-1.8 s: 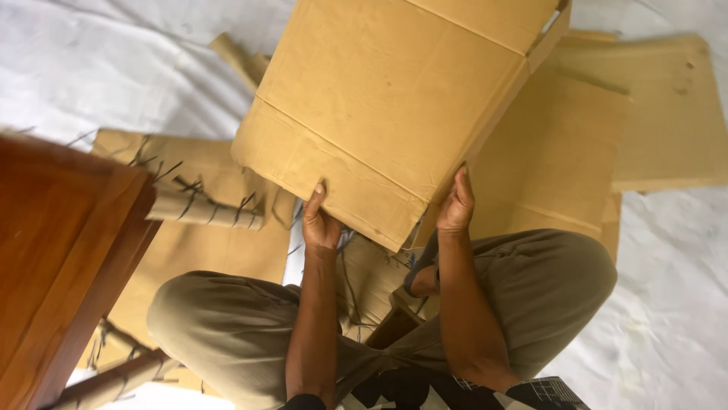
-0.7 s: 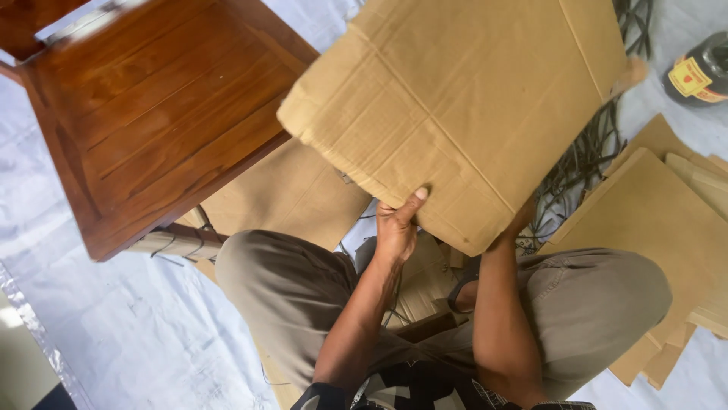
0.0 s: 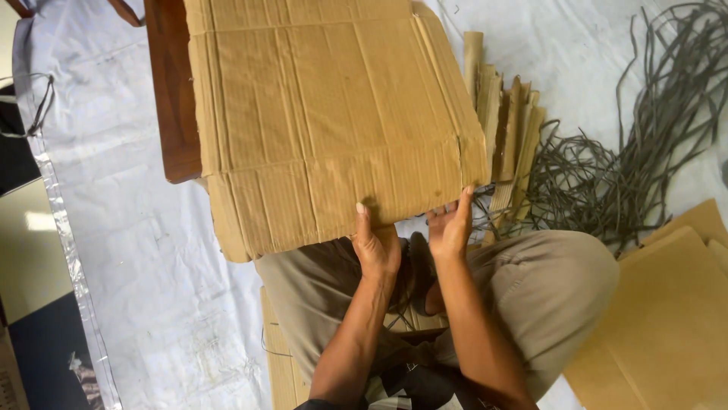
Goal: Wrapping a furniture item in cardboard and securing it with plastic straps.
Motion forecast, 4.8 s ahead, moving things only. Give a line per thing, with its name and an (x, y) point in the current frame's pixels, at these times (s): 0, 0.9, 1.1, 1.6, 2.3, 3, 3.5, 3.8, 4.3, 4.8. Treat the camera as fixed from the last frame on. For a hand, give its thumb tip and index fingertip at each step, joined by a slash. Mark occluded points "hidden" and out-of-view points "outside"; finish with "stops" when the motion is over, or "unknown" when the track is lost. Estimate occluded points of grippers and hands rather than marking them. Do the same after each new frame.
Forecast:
large creased cardboard sheet: (336, 97) (379, 147) (374, 151) (290, 118) (269, 92) (255, 71) (258, 71) (251, 70) (255, 66) (257, 63)
left hand: (359, 208)/(369, 197) (273, 253)/(303, 228) (249, 253)/(265, 224) (271, 227)/(256, 203) (308, 195)/(320, 196) (173, 199)/(186, 198) (135, 196)/(121, 194) (142, 196)/(82, 187) (116, 183)/(95, 171) (108, 103)/(79, 86)
right hand: (471, 193)/(456, 181) (514, 206)/(506, 186) (517, 203)/(503, 173) (473, 145)/(463, 120) (431, 144)/(438, 111) (413, 88)/(422, 59) (415, 95)/(418, 70) (422, 91)/(425, 68) (420, 94)/(421, 72) (415, 95)/(417, 73)

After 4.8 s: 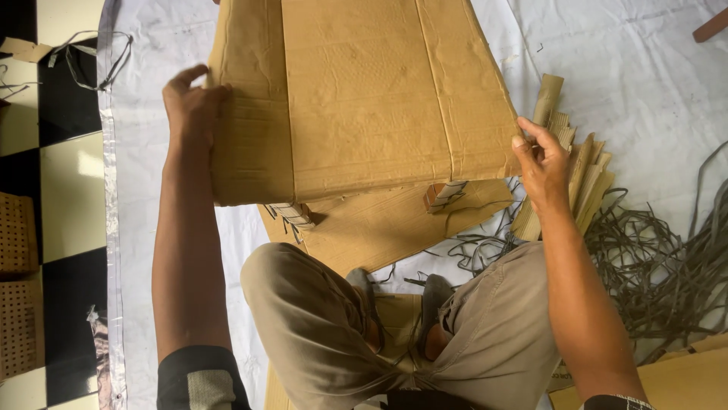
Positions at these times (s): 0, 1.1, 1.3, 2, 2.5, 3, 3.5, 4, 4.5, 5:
large creased cardboard sheet: (362, 80) (358, 72) (356, 73) (356, 73) (349, 84) (357, 92) (296, 89) stops
left hand: (228, 89)/(206, 68) (341, 172)/(363, 133) (344, 172)/(362, 129) (339, 169)/(359, 128) (314, 178)/(341, 148) (402, 211)/(400, 154) (503, 281)/(514, 262) (486, 275)/(496, 263) stops
right hand: (513, 141)/(519, 121) (476, 162)/(492, 122) (486, 153)/(499, 113) (497, 114)/(488, 93) (482, 148)/(474, 128) (505, 148)/(488, 138) (590, 205)/(576, 198) (613, 260)/(606, 257) (535, 275)/(548, 276) (525, 261)/(525, 256)

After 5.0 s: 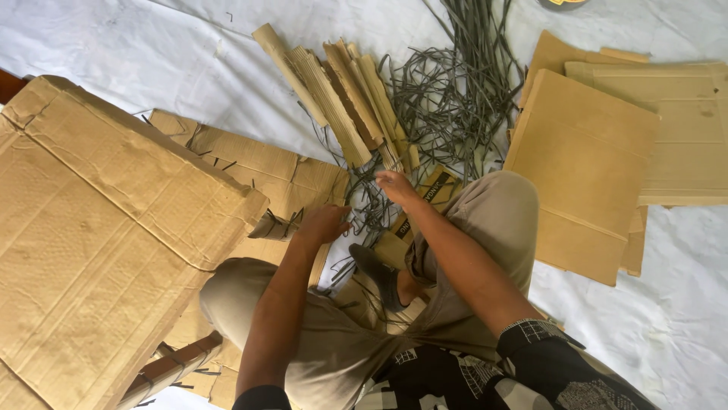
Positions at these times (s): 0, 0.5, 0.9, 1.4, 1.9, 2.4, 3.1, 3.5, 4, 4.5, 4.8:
long dark plastic strap: hidden hidden hidden hidden hidden (464, 80) (369, 194) (359, 204) (364, 177) (367, 195) (375, 189)
left hand: (350, 226)/(350, 209) (371, 228)/(375, 211) (372, 232)/(376, 217) (374, 230)/(377, 214) (371, 232)/(374, 217) (365, 233)/(369, 218) (365, 200)/(362, 190) (363, 199)/(361, 204) (351, 188)/(350, 190) (356, 194)/(361, 200) (366, 185)/(374, 186)
right hand: (376, 179)/(377, 174) (420, 142)/(423, 136) (481, 126)/(483, 132) (477, 98)/(490, 87) (465, 110)/(478, 109) (462, 78)/(469, 79) (374, 187)/(365, 198) (351, 212)/(351, 222) (387, 189)/(376, 199) (380, 195)/(369, 199) (371, 201)/(370, 200)

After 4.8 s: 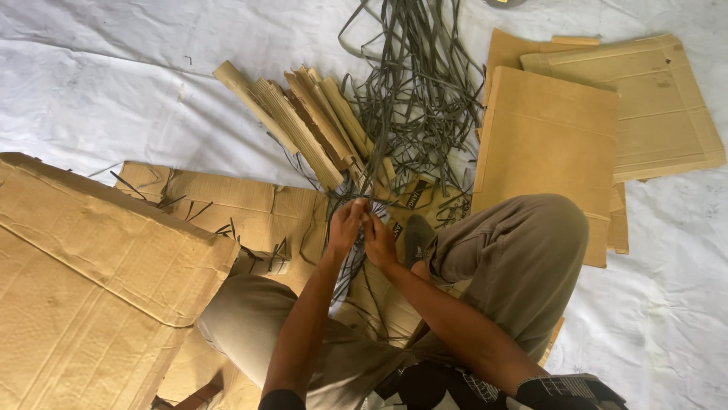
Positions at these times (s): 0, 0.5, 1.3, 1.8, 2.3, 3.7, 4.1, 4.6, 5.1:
long dark plastic strap: (366, 203) (364, 200) (357, 195) (357, 204) (345, 201) (353, 205) (359, 205) (347, 205) (362, 201)
left hand: (357, 200)/(366, 200) (354, 204)/(353, 200) (334, 192)/(332, 190) (344, 196)/(343, 197) (310, 188)/(324, 187) (338, 199)/(342, 203) (352, 202)/(359, 203) (322, 189)/(324, 205) (364, 201)/(357, 202)
right hand: (364, 216)/(363, 214) (371, 206)/(375, 205) (381, 195)/(384, 203) (365, 205)/(367, 206) (357, 209)/(363, 213) (361, 209)/(369, 218) (364, 205)/(365, 207) (366, 201)/(372, 210) (363, 200)/(363, 205)

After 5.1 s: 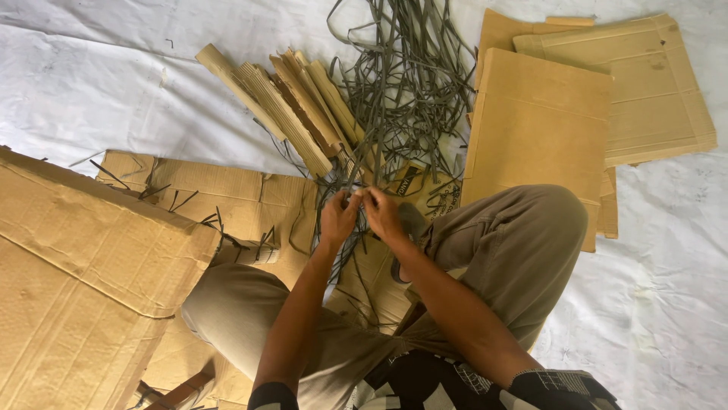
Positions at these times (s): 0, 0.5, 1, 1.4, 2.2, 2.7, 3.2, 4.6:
long dark plastic strap: (357, 192) (345, 195) (338, 188) (337, 195) (358, 195) (338, 193) (346, 190) (295, 196)
left hand: (359, 192)/(352, 194) (323, 182)/(333, 183) (308, 177)/(320, 185) (315, 181)/(325, 184) (348, 188)/(354, 191) (301, 178)/(311, 181) (309, 174)/(322, 178) (286, 208)/(282, 199)
right hand: (359, 191)/(358, 197) (355, 199)/(358, 205) (359, 200)/(362, 210) (355, 205)/(359, 214) (363, 196)/(364, 206) (362, 197)/(367, 208) (372, 193)/(375, 203) (316, 187)/(303, 173)

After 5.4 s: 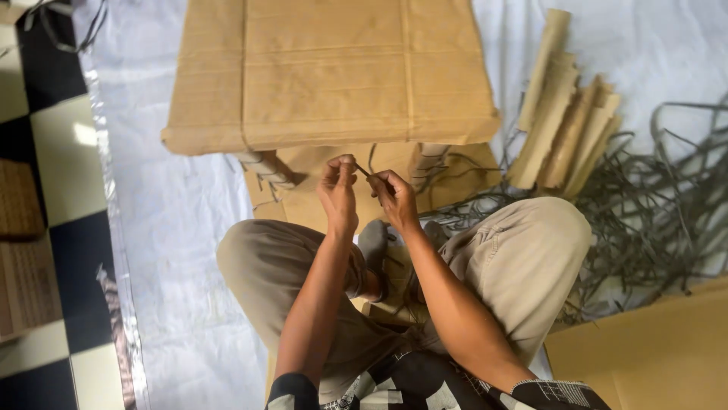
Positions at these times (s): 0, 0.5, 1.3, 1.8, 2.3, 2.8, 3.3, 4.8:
long dark plastic strap: (363, 171) (304, 155) (362, 158) (365, 162) (349, 148) (366, 154) (382, 159) (428, 181)
left hand: (347, 159)/(351, 161) (203, 154)/(201, 151) (224, 120)/(233, 110) (200, 116)/(206, 106) (177, 172)/(191, 168) (359, 181)/(368, 183) (434, 202)/(426, 188) (404, 136)/(404, 120)
right hand: (373, 178)/(369, 182) (313, 162)/(317, 168) (271, 120)/(282, 99) (290, 139)/(290, 132) (363, 160)/(373, 161) (405, 172)/(411, 173) (392, 166)/(395, 172) (464, 118)/(455, 113)

